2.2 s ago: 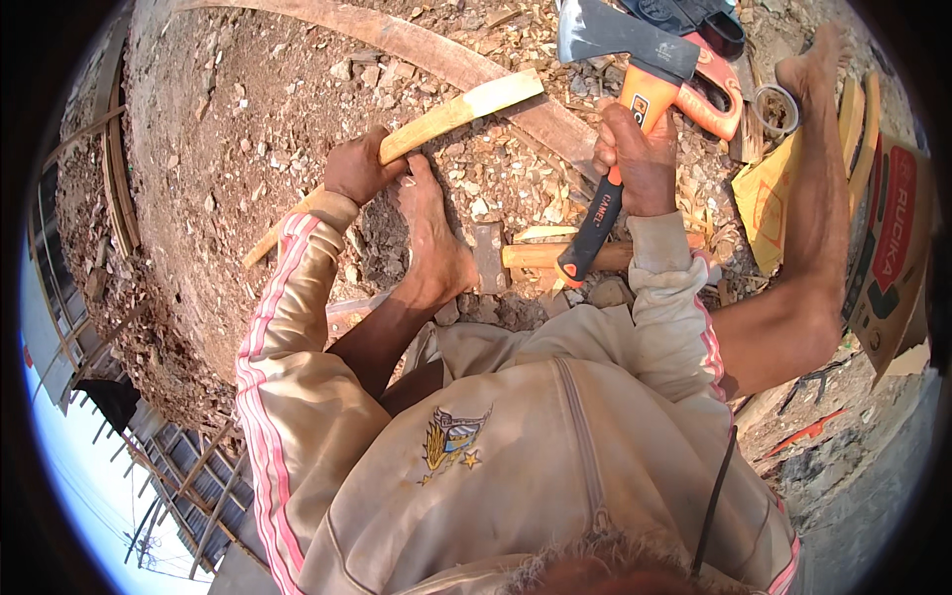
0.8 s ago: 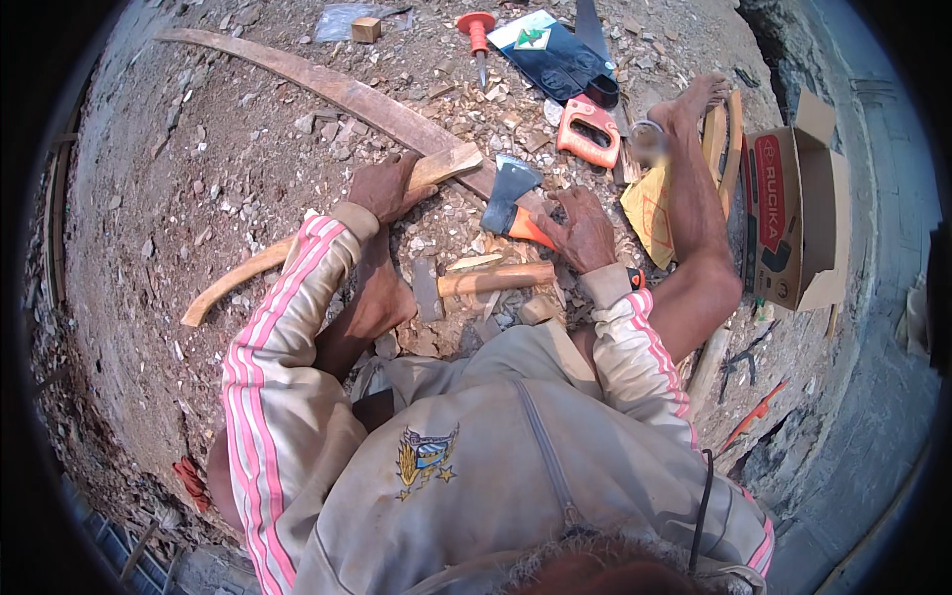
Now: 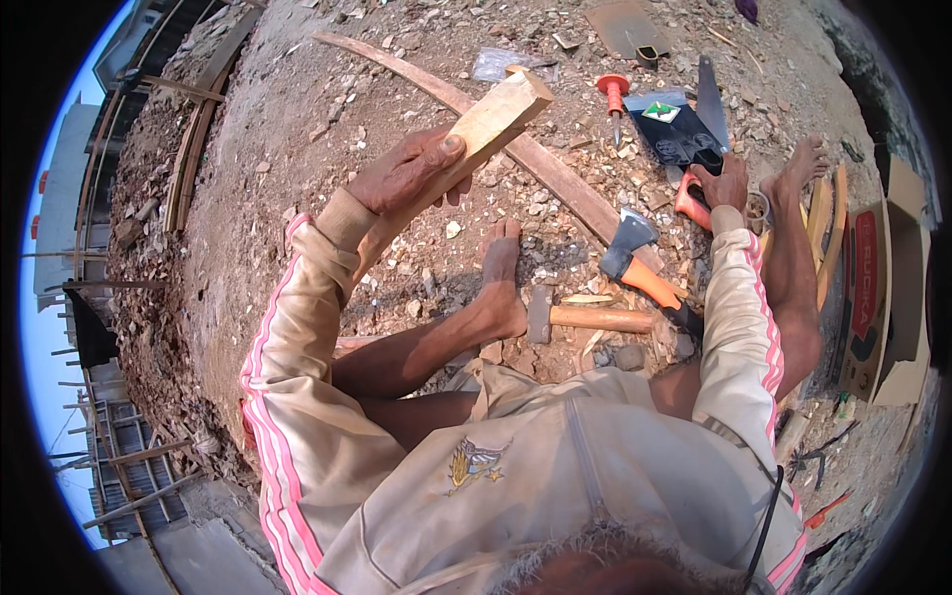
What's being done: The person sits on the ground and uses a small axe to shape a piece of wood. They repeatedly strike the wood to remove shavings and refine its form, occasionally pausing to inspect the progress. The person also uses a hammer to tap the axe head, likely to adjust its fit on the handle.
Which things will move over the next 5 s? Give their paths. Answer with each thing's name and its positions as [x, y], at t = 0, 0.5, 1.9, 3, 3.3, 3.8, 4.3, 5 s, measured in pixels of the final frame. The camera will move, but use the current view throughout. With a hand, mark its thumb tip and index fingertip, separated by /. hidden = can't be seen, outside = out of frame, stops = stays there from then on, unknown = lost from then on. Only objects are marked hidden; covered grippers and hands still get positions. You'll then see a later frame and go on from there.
curved wooden hoe handle: [405, 205] [385, 224] [429, 258] [439, 219] [442, 214] [489, 198] [333, 321] [379, 254]
dark metal hoe head with green sticker: [677, 131] [680, 148] [453, 294] [521, 206] [537, 197] [560, 212] [439, 316] [507, 212]
left hand: [465, 142]/[483, 163] [438, 162]/[481, 143] [509, 196]/[513, 215] [538, 190]/[544, 157] [540, 196]/[545, 159] [529, 232]/[524, 178] [379, 387]/[358, 284] [466, 212]/[461, 160]
right hand: [698, 166]/[722, 152] [704, 93]/[731, 77] [561, 187]/[571, 134] [578, 125]/[554, 124] [611, 126]/[573, 123] [580, 159]/[546, 139] [470, 276]/[452, 193] [542, 172]/[545, 158]

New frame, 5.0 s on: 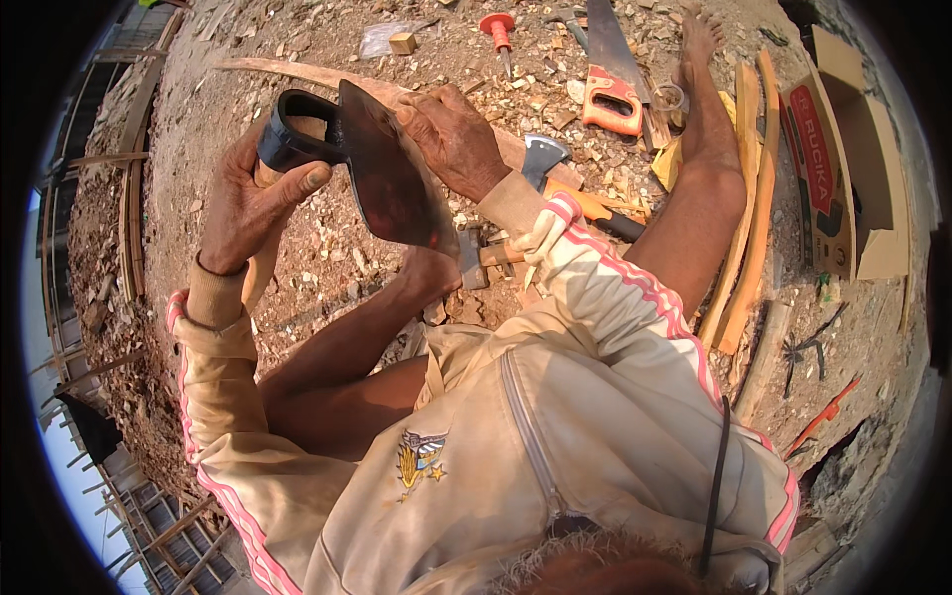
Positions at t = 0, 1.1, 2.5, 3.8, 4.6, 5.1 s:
axe with orange and black handle: hidden [544, 88] [514, 96] [465, 135] [477, 118] [496, 105]
curved wooden hoe handle: [263, 238] [281, 239] [302, 210] [304, 206] [296, 214] [291, 212]
dark metal hoe head with green sticker: [379, 164] [412, 125] [424, 132] [413, 130] [413, 134] [406, 128]
left hand: [325, 174]/[318, 131] [380, 113]/[358, 115] [393, 122]/[368, 127] [374, 138]/[351, 135] [365, 137]/[345, 131] [348, 137]/[334, 128]
right hand: [410, 117]/[416, 105] [543, 134]/[549, 100] [477, 156]/[489, 146] [477, 199]/[478, 184] [470, 193]/[470, 179] [474, 190]/[482, 185]

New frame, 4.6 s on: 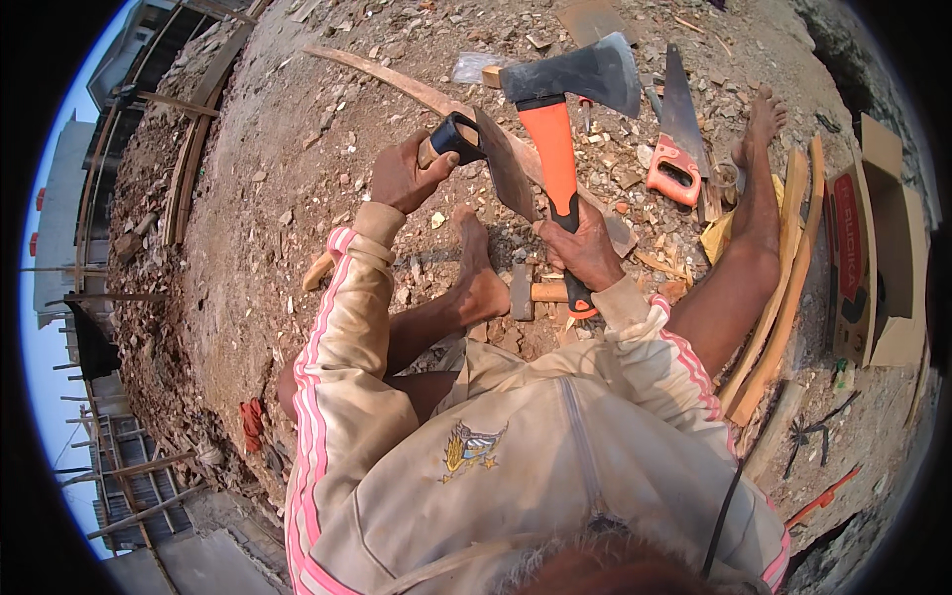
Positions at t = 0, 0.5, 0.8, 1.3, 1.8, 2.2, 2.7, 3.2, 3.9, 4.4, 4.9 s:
axe with orange and black handle: [556, 159] [577, 152] [603, 150] [565, 198] [546, 160] [637, 131] [596, 154] [558, 169] [589, 158] [682, 135] [623, 160]
curved wooden hoe handle: [375, 205] [373, 201] [378, 201] [387, 219] [409, 166] [424, 152] [378, 195] [401, 159] [372, 214] [402, 159] [405, 160]
dark metal hoe head with green sticker: [498, 161] [494, 154] [503, 153] [517, 165] [490, 129] [516, 136] [502, 132] [512, 149] [528, 150] [510, 144] [508, 162]
left hand: [457, 152]/[435, 143] [444, 148]/[427, 137] [456, 148]/[437, 135] [476, 186]/[463, 155] [470, 160]/[440, 117] [475, 158]/[442, 111] [462, 154]/[439, 119] [457, 147]/[442, 117] [488, 162]/[460, 123] [458, 150]/[440, 118] [459, 156]/[449, 126]
right hand: [541, 225]/[542, 213] [547, 222]/[554, 220] [555, 235]/[559, 227] [555, 258]/[565, 249] [543, 240]/[549, 225] [599, 200]/[608, 199] [574, 231]/[587, 224] [567, 241]/[573, 227] [577, 236]/[581, 224] [612, 216]/[625, 218] [585, 244]/[593, 234]

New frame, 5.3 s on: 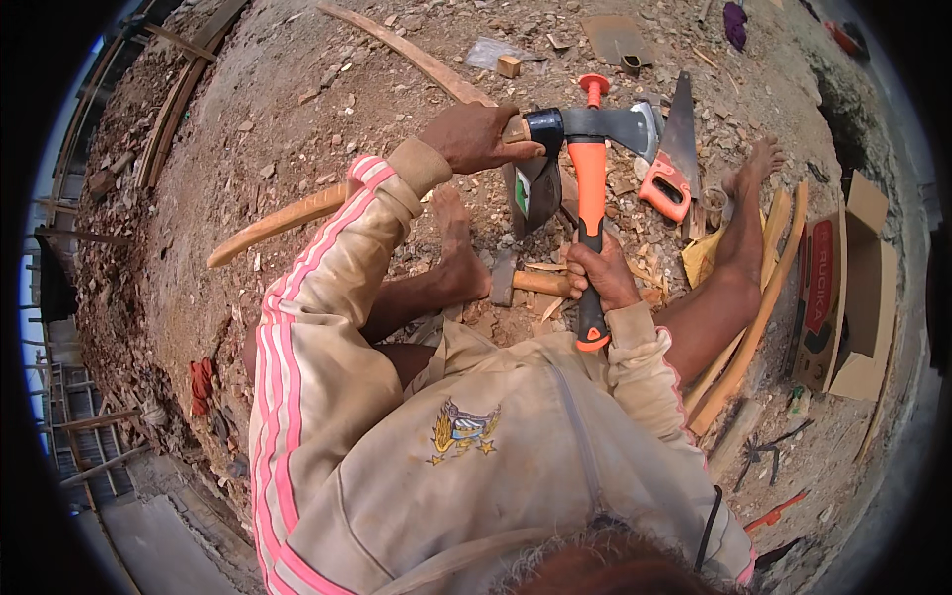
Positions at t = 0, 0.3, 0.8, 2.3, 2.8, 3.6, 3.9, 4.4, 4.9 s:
axe with orange and black handle: [591, 193] [583, 216] [588, 235] [582, 226] stops
curved wooden hoe handle: [350, 190] [360, 194] [335, 176] [346, 174] [329, 176] [395, 151] [392, 154] [381, 162] [431, 132]
dark metal hoe head with green sticker: [535, 178] [538, 163] [530, 142] [547, 167] [542, 184] [510, 170] [504, 164] [483, 157] [473, 153]
left hand: [537, 154]/[507, 123] [539, 134]/[523, 104] [524, 84]/[514, 93] [561, 116]/[547, 107] [548, 147]/[547, 123] [437, 126]/[461, 121] [424, 127]/[451, 121] [407, 142]/[435, 151] [451, 147]/[428, 117]
right hand: [566, 250]/[576, 245] [565, 257]/[573, 253] [569, 261]/[575, 258] [573, 144]/[573, 147] [577, 154]/[579, 157] [509, 188]/[525, 194] [493, 191]/[512, 195] [474, 168]/[498, 132] [450, 199]/[484, 144]

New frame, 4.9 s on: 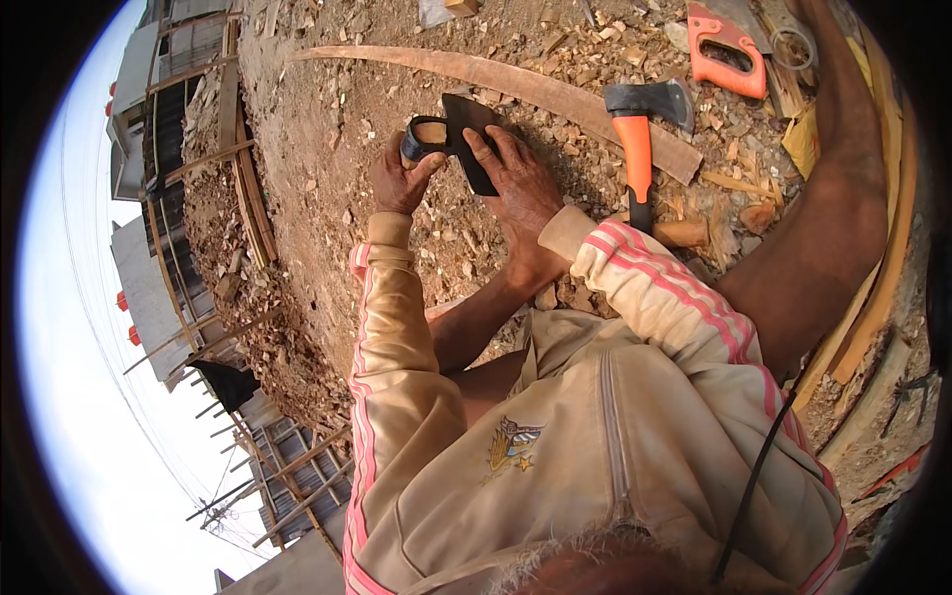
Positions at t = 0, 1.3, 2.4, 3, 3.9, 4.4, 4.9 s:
curved wooden hoe handle: [414, 150] [368, 253] [325, 236] [379, 105] [359, 65] [335, 58] outside
dark metal hoe head with green sticker: [467, 141] [476, 223] [522, 174] [485, 148] [464, 138] [456, 132] [448, 142]
left hand: [438, 156]/[406, 133] [351, 308]/[394, 271] [327, 240]/[375, 197] [393, 138]/[448, 135] [406, 80]/[400, 84] [395, 111]/[391, 97] [414, 96]/[395, 72]
right hand: [476, 200]/[465, 134] [469, 151]/[497, 167] [582, 78]/[567, 70] [622, 60]/[611, 66] outside unknown

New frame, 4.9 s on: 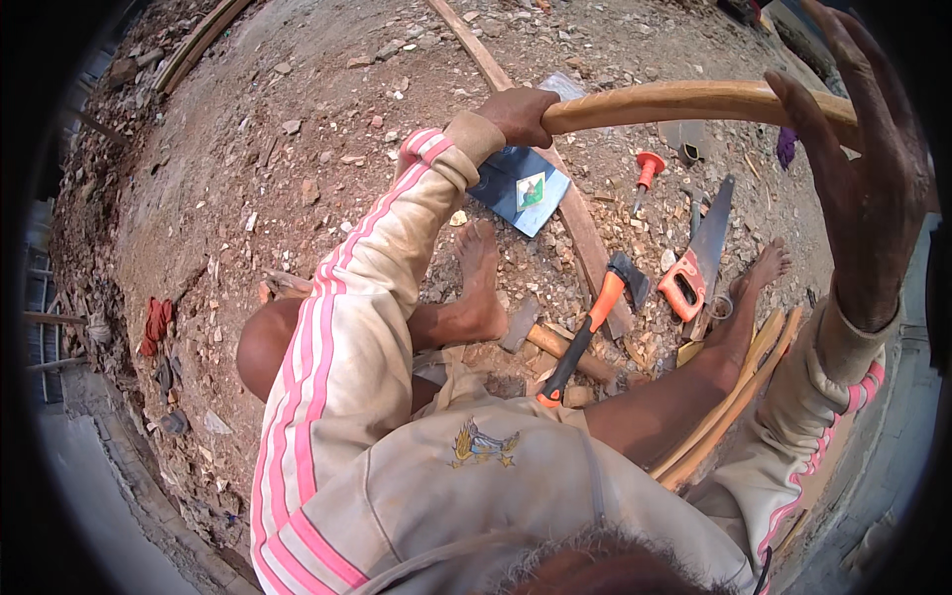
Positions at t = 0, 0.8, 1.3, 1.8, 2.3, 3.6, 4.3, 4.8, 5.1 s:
curved wooden hoe handle: [684, 100] [659, 195] [671, 195] [672, 206] [706, 347] [775, 310] [588, 1] outside [341, 87]
dark metal hoe head with green sticker: [518, 186] [502, 189] [539, 155] [535, 168] [578, 184] [710, 81] hidden hidden hidden
left hand: [547, 141]/[554, 115] [430, 139]/[487, 133] [529, 73]/[548, 92] [566, 106]/[581, 109] outside/[568, 15] [627, 244]/[630, 240] unknown
right hand: [775, 116]/[777, 36] [746, 237]/[760, 213] [620, 175]/[644, 156] [653, 190]/[663, 187] [710, 327]/[697, 303] [771, 268]/[786, 255] [659, 245]/[673, 231] [579, 305]/[609, 303] [590, 300]/[602, 298]

